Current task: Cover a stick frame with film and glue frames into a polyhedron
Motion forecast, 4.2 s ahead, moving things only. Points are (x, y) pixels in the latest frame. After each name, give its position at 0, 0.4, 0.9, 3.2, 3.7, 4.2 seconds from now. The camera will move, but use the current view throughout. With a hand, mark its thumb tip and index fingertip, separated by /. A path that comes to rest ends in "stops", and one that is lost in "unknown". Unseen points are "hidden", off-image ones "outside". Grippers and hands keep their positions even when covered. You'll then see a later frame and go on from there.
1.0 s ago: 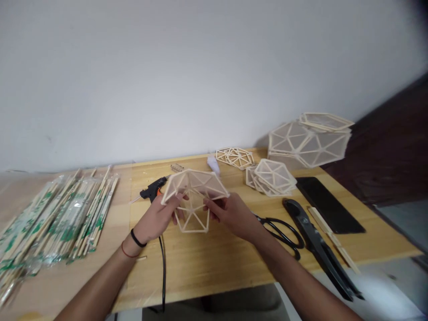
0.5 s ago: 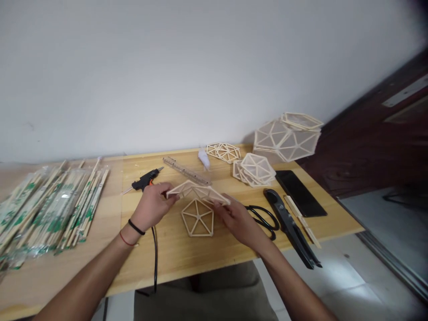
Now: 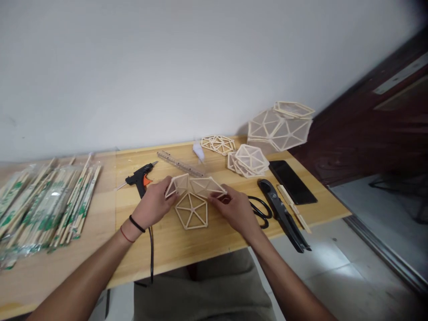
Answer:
film-covered hexagonal stick frame: (177, 185) (177, 188) (178, 190) (174, 195) stops
left hand: (177, 194)/(171, 194) (175, 196)/(175, 197) (177, 204)/(178, 201) (174, 212)/(170, 213) stops

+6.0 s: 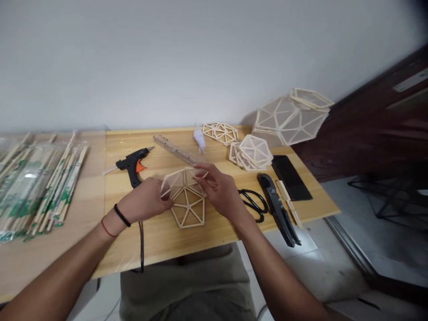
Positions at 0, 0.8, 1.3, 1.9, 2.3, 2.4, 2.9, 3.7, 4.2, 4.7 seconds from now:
film-covered hexagonal stick frame: (197, 178) (203, 179) (204, 179) (208, 177) (208, 183) (207, 183) (207, 185) (206, 179) (209, 180) (196, 186)
right hand: (198, 179)/(193, 168) (208, 179)/(202, 169) (204, 181)/(200, 185) (205, 187)/(207, 190) (207, 191)/(206, 195) (206, 192)/(205, 195) (203, 207)/(204, 188) (204, 193)/(202, 195) (216, 185)/(226, 200) (196, 234)/(188, 229)

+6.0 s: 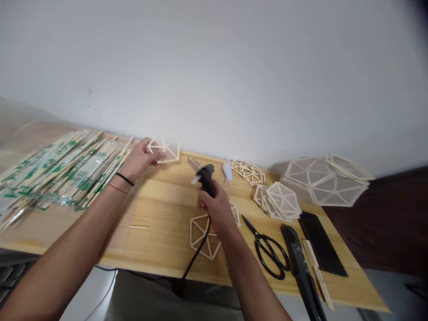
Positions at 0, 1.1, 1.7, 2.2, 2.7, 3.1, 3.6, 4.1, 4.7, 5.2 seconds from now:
bare pentagonal stick frame: (205, 235) (192, 237) (190, 221) (188, 224) (188, 224) (187, 223) (188, 223) (190, 210) (191, 205) (191, 205)
film-covered hexagonal stick frame: (165, 149) (199, 186) stops
black hot glue gun: (206, 177) (247, 245) (258, 249) (246, 249) (244, 248) (245, 247) (245, 248) stops
left hand: (167, 158)/(159, 150) (186, 221)/(190, 217) (204, 210)/(207, 211) (202, 215)/(204, 218) (202, 215)/(203, 217) (202, 215)/(203, 217) (202, 215)/(203, 218) (200, 199)/(200, 198) (201, 193)/(201, 192) (200, 192)/(201, 192)
right hand: (197, 189)/(200, 189) (228, 252)/(219, 250) (241, 244)/(231, 255) (231, 251)/(225, 260) (226, 250)/(222, 259) (226, 249)/(226, 263) (225, 248)/(226, 261) (233, 253)/(227, 264) (230, 251)/(228, 265) (229, 251)/(227, 265)

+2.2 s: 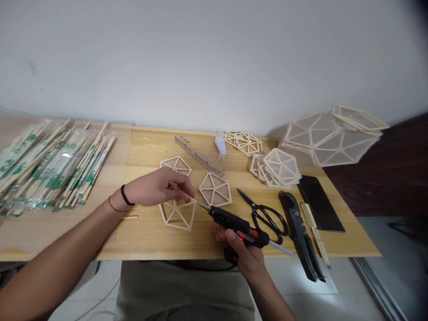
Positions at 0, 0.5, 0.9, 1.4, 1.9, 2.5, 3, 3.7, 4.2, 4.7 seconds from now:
bare pentagonal stick frame: (177, 208) (177, 208) (177, 207) (177, 207) (178, 193) (178, 188) (178, 188) (167, 171) (172, 162) (164, 169)
black hot glue gun: (237, 226) (235, 225) (235, 225) (236, 226) (239, 228) (238, 227) (238, 228) (219, 214) (215, 217) (215, 217)
left hand: (190, 197)/(193, 200) (190, 197)/(192, 199) (190, 197)/(192, 198) (190, 197)/(191, 200) (186, 180)/(187, 179) (186, 174)/(187, 173) (185, 173)/(187, 172) (172, 154)/(169, 150) (168, 149)/(168, 145) (166, 148)/(165, 146)
right hand: (224, 228)/(220, 236) (219, 228)/(218, 235) (219, 226)/(221, 239) (219, 226)/(221, 237) (226, 231)/(222, 240) (223, 228)/(223, 240) (222, 228)/(223, 240) (215, 216)/(212, 218) (227, 209)/(228, 251) (184, 179)/(188, 169)

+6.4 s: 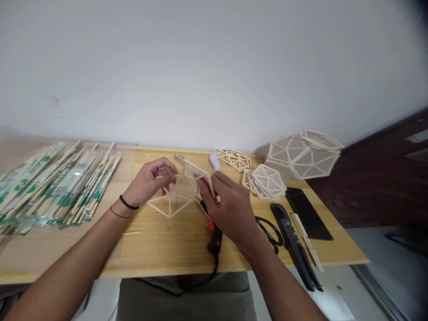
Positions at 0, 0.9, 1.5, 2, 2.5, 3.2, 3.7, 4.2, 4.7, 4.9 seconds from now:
bare pentagonal stick frame: (170, 196) (170, 196) (169, 196) (168, 196) (167, 215) (167, 220) (173, 225) stops
film-covered hexagonal stick frame: (197, 179) (195, 182) (193, 182) (192, 181) (178, 192) (176, 192) (173, 197) stops
left hand: (179, 178)/(176, 174) (179, 179)/(176, 173) (178, 179)/(177, 172) (175, 179)/(179, 170) (167, 203)/(175, 193) (176, 191)/(165, 197) (167, 204)/(162, 207) (168, 203)/(163, 206) stops
right hand: (201, 179)/(200, 193) (199, 182)/(206, 200) (197, 182)/(197, 194) (196, 181)/(195, 193) (185, 189)/(188, 196) (170, 221)/(171, 206) (167, 244)/(157, 226) (175, 254)/(158, 225) (177, 251)/(158, 225) (176, 250)/(158, 225)

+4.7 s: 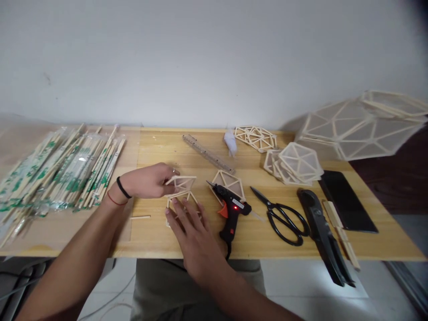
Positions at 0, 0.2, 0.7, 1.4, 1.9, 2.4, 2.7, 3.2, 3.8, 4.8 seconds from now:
bare pentagonal stick frame: (183, 210) (183, 210) (183, 211) (173, 210) (176, 195) (180, 198) (187, 200) stops
film-covered hexagonal stick frame: (181, 184) (180, 184) (178, 179) (162, 164) (158, 155) (165, 160) (173, 167) (176, 173) stops
film-covered hexagonal stick frame: (227, 186) (227, 186) (227, 186) (227, 186) (227, 186) (227, 186) (227, 186) (211, 179) (205, 175) (206, 177)
black hot glue gun: (231, 203) (231, 203) (231, 203) (230, 204) (209, 198) (256, 192) (258, 193) (261, 195) stops
left hand: (176, 189)/(172, 194) (177, 190)/(172, 194) (177, 187)/(173, 192) (160, 172)/(161, 176) (157, 160)/(150, 171) (166, 165)/(155, 175) (176, 175)/(165, 180) (173, 183)/(175, 185) (178, 187)/(184, 187) (177, 188)/(186, 184)
right hand: (186, 235)/(166, 210) (186, 235)/(166, 210) (214, 215)/(205, 201) (224, 210)/(229, 183) (206, 209)/(209, 179) (242, 197)/(254, 183) (243, 191)/(253, 176) (207, 191)/(220, 167) (207, 188)/(214, 159) (208, 187)/(208, 163)

